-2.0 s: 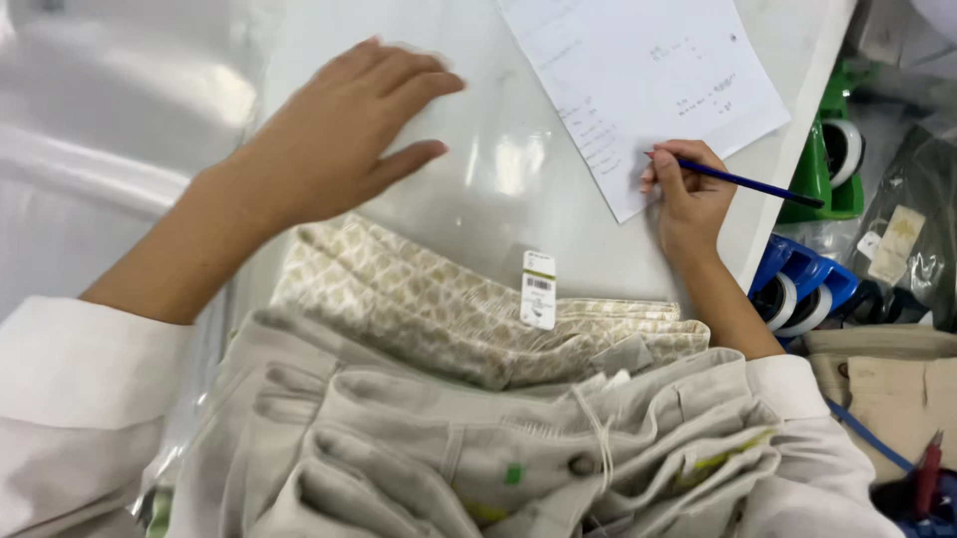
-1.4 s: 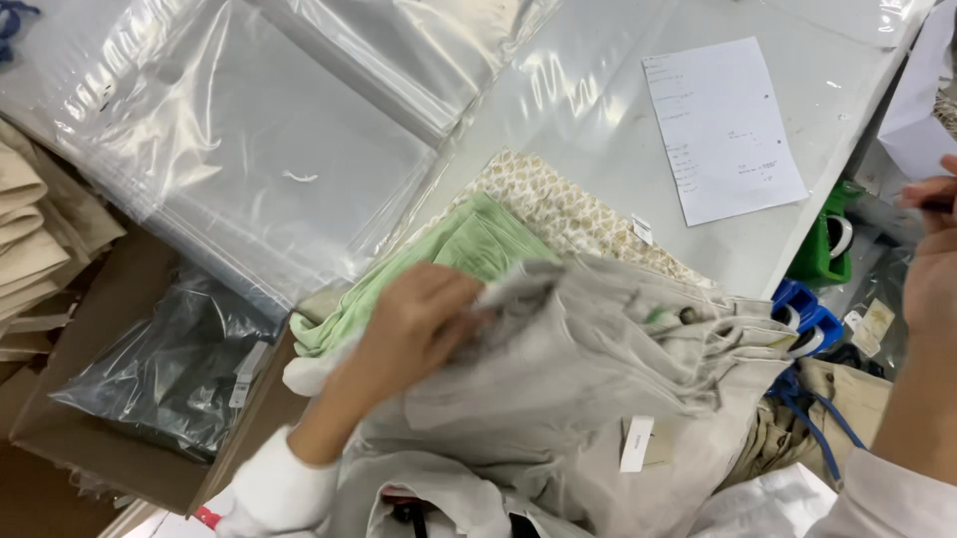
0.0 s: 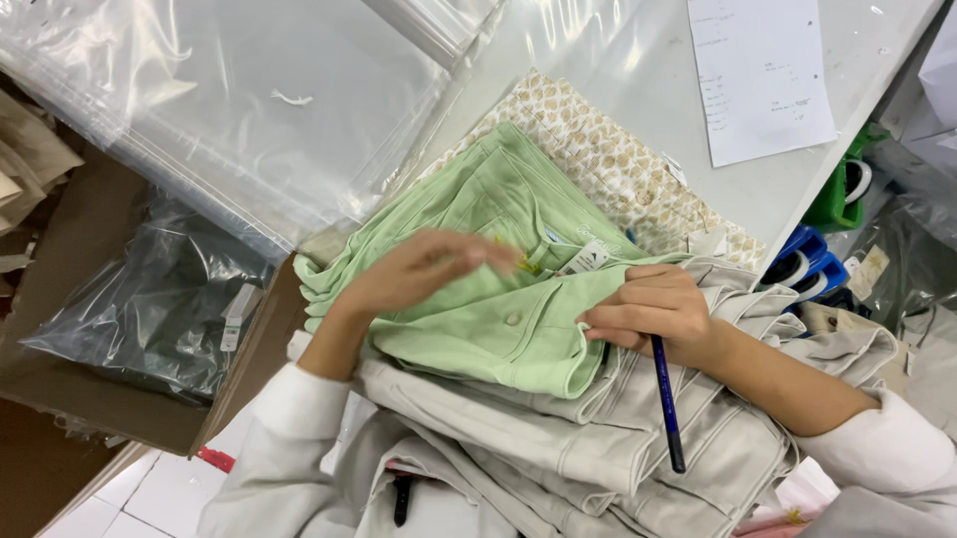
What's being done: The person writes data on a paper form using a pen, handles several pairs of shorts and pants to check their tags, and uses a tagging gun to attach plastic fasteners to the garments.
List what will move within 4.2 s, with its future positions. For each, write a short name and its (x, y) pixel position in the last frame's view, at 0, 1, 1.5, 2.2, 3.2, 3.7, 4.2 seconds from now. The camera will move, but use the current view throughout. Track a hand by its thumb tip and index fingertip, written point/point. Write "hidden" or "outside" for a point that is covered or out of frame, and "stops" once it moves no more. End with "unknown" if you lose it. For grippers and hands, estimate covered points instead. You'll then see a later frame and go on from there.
blue pen: (665, 396) (614, 350) (603, 343) (621, 375) (624, 377) (619, 357) (916, 96)
stack of grey-beige shorts: (628, 426) (638, 423) (637, 419) (650, 419) (657, 417) (689, 394) (762, 220)
stack of light green shorts: (478, 276) (481, 255) (486, 261) (485, 276) (488, 281) (503, 275) (730, 193)
left hand: (487, 282)/(500, 284) (535, 314)/(524, 324) (505, 222)/(501, 213) (523, 304)/(526, 318) (511, 242)/(504, 220) (508, 223)/(510, 206) (613, 139)/(584, 149)
right hand: (580, 340)/(579, 335) (577, 319)/(568, 302) (578, 301)/(571, 296) (588, 328)/(598, 325) (588, 325)/(599, 330) (618, 316)/(607, 296) (892, 79)/(825, 114)

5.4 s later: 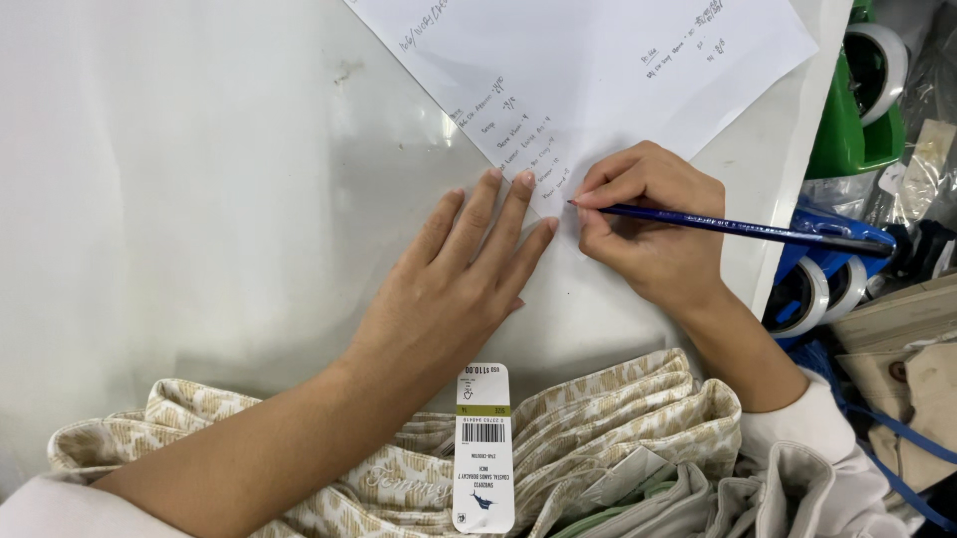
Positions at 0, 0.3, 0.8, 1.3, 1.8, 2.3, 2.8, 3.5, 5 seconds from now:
blue pen: (730, 227) (717, 209) (711, 217) (718, 212) (724, 208) (725, 210) (730, 212) stops
left hand: (524, 293)/(552, 224) (518, 266)/(551, 223) (518, 266)/(551, 224) (525, 272)/(549, 223) (526, 273)/(553, 222) (521, 268)/(553, 223) (523, 273)/(554, 223) (528, 274)/(554, 224) (512, 270)/(549, 225)
right hand: (577, 213)/(583, 216) (565, 215)/(574, 216) (565, 215)/(572, 220) (568, 211)/(576, 218) (572, 209)/(579, 217) (576, 209)/(581, 214) (578, 205)/(585, 213) (580, 202)/(588, 211) (585, 192)/(591, 199)

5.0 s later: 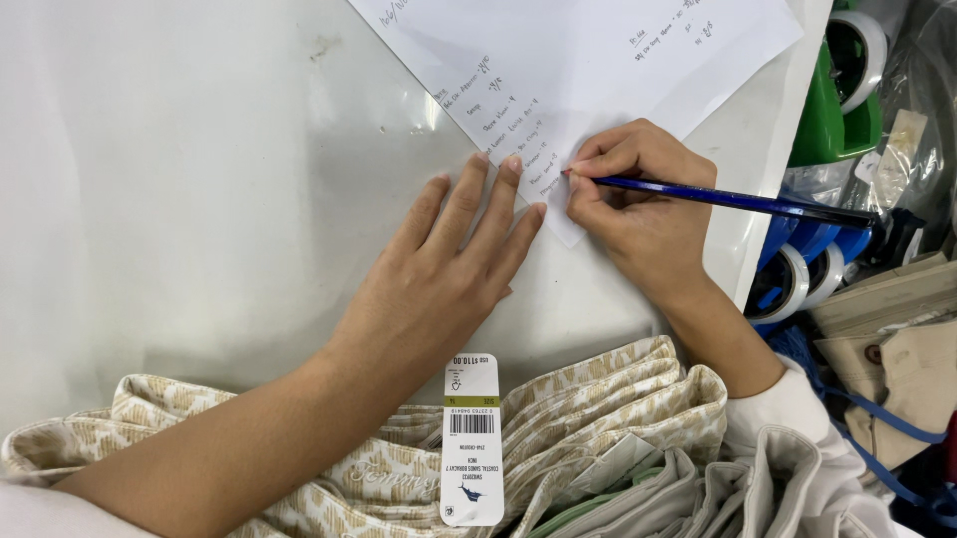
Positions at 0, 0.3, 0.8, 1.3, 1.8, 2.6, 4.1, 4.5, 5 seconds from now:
blue pen: (724, 197) (726, 196) (726, 193) (811, 150) outside outside outside outside outside
left hand: (500, 259)/(538, 212) (511, 261)/(538, 211) (513, 263)/(539, 211) (492, 295)/(546, 226) outside/(103, 504) outside outside outside outside
right hand: (573, 179)/(580, 186) (577, 177)/(583, 185) (580, 176)/(585, 182) (694, 147)/(697, 145) outside outside outside outside outside

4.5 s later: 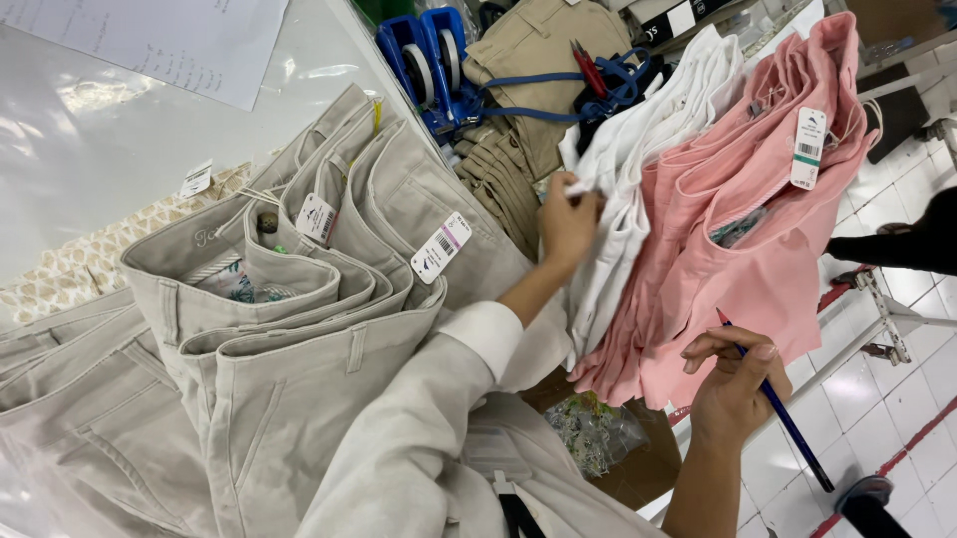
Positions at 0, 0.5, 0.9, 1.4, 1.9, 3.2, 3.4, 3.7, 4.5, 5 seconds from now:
blue pen: (775, 399) (769, 375) outside (242, 14) (266, 45) (264, 43) (266, 43) (264, 45) (274, 42) (269, 38)
stack of white shorts: (628, 179) (630, 175) (572, 119) hidden hidden hidden hidden hidden hidden hidden
stack of pink shorts: (740, 224) (741, 222) (645, 240) hidden hidden hidden hidden hidden hidden hidden
left hand: (590, 199)/(581, 191) (613, 225)/(621, 203) unknown
right hand: (769, 356)/(712, 346) (770, 333)/(714, 316) outside (233, 85)/(226, 75) (240, 98)/(231, 92) (238, 98)/(232, 93) (238, 98)/(233, 92) (235, 95)/(230, 90) (238, 87)/(230, 82) (241, 88)/(231, 84)

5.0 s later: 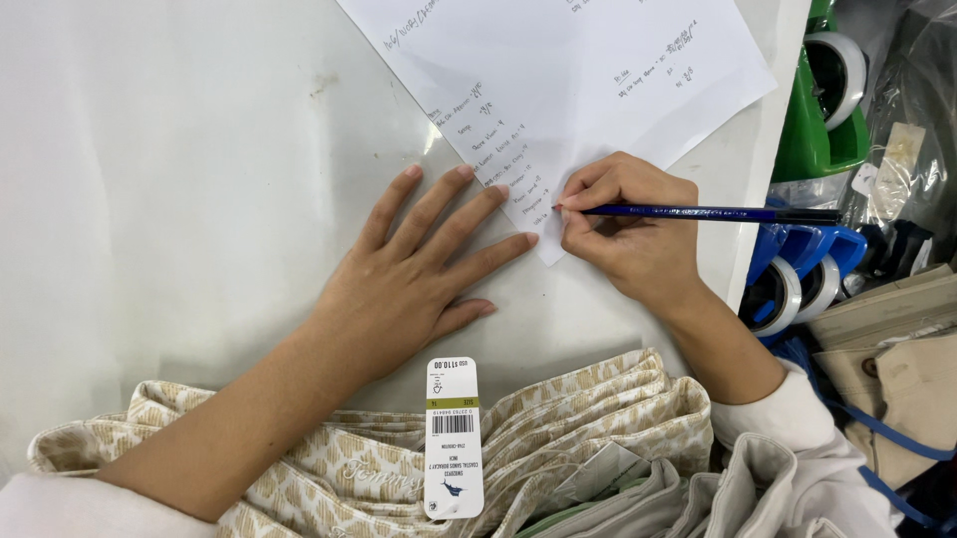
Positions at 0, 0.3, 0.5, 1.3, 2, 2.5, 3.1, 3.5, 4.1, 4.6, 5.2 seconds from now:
blue pen: (697, 212) (694, 213) (702, 213) (731, 198) outside outside outside outside outside outside outside
stack of grey-beige shorts: (680, 499) (680, 499) (680, 499) (680, 499) outside outside outside outside outside outside outside
stack of light green shorts: (565, 516) (565, 516) (565, 516) (565, 516) outside outside outside outside outside outside outside
stack of white and tan patterned shorts: (411, 463) (411, 463) (411, 463) (411, 463) (411, 463) (411, 463) (352, 447) outside outside outside outside
left hand: (501, 317)/(534, 243) (501, 316)/(533, 243) (500, 315)/(534, 243) (487, 320)/(529, 249) outside unknown
right hand: (567, 219)/(569, 220) (569, 219)/(567, 220) (568, 215)/(570, 218) (597, 189)/(613, 191) outside/(571, 484) outside outside outside outside outside outside

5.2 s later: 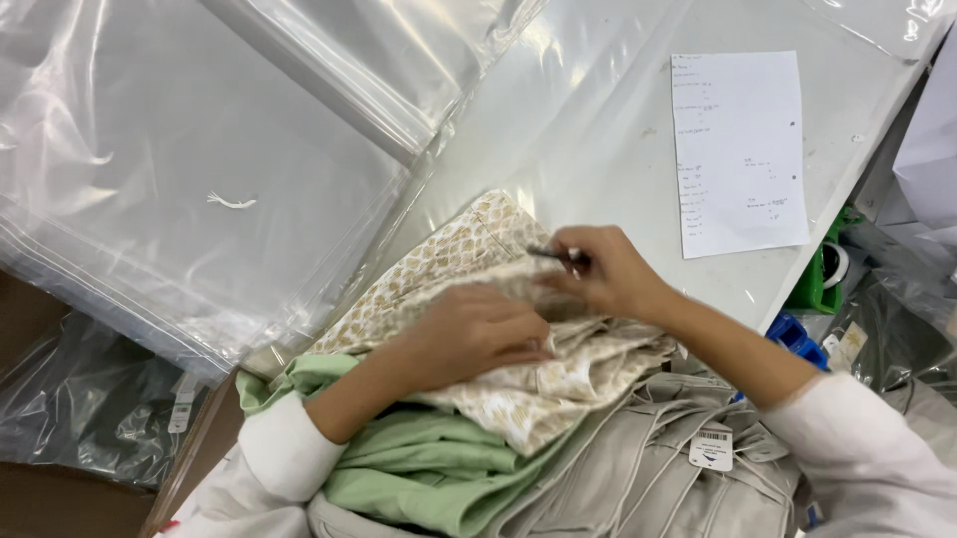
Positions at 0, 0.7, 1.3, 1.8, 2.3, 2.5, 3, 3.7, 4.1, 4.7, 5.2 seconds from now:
blue pen: (559, 257) (605, 429) (602, 429) (604, 431) (714, 274) (709, 279) (785, 265) (719, 250) (721, 249) (797, 280) (787, 277)
stack of grey-beige shorts: (658, 478) (643, 508) (638, 507) (630, 514) (544, 471) (518, 471) stops
stack of light green shorts: (419, 463) (410, 450) (406, 445) (401, 446) (441, 337) (564, 357) stops
stack of white and tan patterned shorts: (501, 314) (514, 335) (509, 339) (507, 350) (574, 289) stops
left hand: (548, 369)/(540, 352) (513, 294)/(523, 264) (492, 299)/(482, 249) (498, 298)/(497, 249) (507, 288)/(533, 261) (501, 225)/(526, 212) (692, 314)/(699, 277) (679, 274)/(688, 282) (679, 273)/(684, 278) (617, 285)/(673, 258) (620, 284)/(674, 252)
right hand: (532, 292)/(565, 283) (575, 372)/(570, 376) (573, 371)/(569, 375) (580, 375)/(567, 374) (694, 294)/(681, 283) (690, 325)/(681, 317) (739, 287)/(728, 281) (725, 244)/(737, 225) (728, 240)/(740, 225) (810, 256)/(782, 248) (787, 247)/(778, 241)

